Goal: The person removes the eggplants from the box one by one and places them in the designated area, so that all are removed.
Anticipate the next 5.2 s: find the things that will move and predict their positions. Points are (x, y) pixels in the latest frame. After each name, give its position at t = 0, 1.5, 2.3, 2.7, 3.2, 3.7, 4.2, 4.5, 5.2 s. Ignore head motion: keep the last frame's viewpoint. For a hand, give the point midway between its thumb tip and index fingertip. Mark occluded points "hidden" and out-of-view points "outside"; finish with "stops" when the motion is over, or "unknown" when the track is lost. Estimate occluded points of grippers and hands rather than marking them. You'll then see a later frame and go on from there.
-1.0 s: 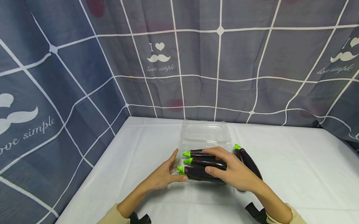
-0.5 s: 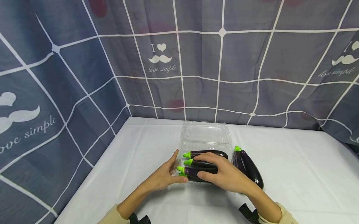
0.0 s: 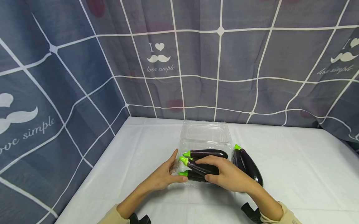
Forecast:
dark purple eggplant with green stem: (202, 169) (210, 159) (216, 160) (217, 160) (222, 160) (236, 161) (247, 162) (253, 163) (264, 167)
right hand: (198, 171) (206, 163) (210, 157) (212, 157) (218, 157) (232, 156) (243, 155) (251, 157) (263, 161)

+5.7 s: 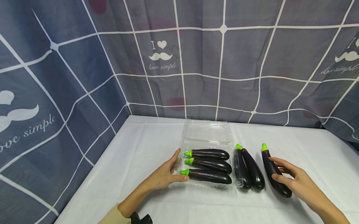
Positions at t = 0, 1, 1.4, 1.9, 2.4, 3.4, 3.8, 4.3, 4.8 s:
dark purple eggplant with green stem: (273, 171) (268, 174) (267, 172) (267, 172) (267, 173) (266, 170) (267, 171) (269, 169) (266, 171)

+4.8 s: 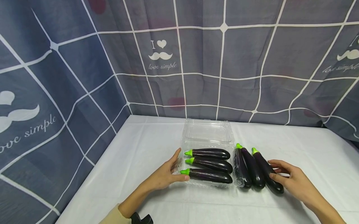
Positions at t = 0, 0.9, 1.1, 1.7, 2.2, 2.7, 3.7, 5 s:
dark purple eggplant with green stem: (208, 175) (208, 175) (208, 175) (208, 175) (206, 174) (205, 175) (209, 162) (216, 156)
right hand: (269, 170) (243, 164) (228, 165) (204, 169) (202, 174) (201, 176) (205, 157) (212, 153)

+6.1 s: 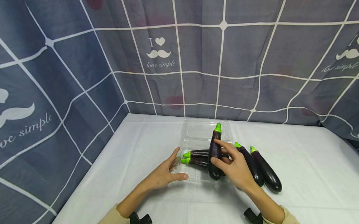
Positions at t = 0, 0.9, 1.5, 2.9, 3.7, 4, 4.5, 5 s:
dark purple eggplant with green stem: (215, 153) (257, 163) (286, 166) (279, 170) stops
right hand: (212, 150) (252, 158) (285, 161) (279, 169) (281, 171) (281, 171) (283, 169) (277, 158)

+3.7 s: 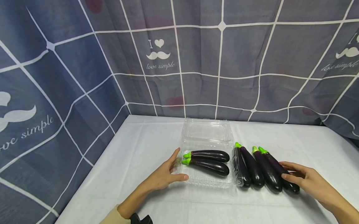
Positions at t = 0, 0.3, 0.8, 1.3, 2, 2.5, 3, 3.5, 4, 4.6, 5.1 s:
right hand: (282, 171) (282, 171) (284, 168) (278, 158) (227, 160) (205, 161) (199, 167) (198, 172) (200, 172) (202, 168) (202, 164)

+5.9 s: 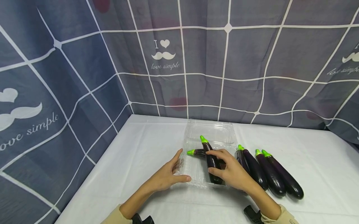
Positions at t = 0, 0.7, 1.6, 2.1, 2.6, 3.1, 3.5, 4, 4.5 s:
dark purple eggplant with green stem: (212, 161) (215, 158) (233, 152) (253, 161) (274, 164) (288, 167) (300, 171) (303, 173) (298, 175)
right hand: (207, 162) (210, 157) (228, 152) (248, 159) (270, 162) (285, 164) (295, 168) (300, 170) (295, 170)

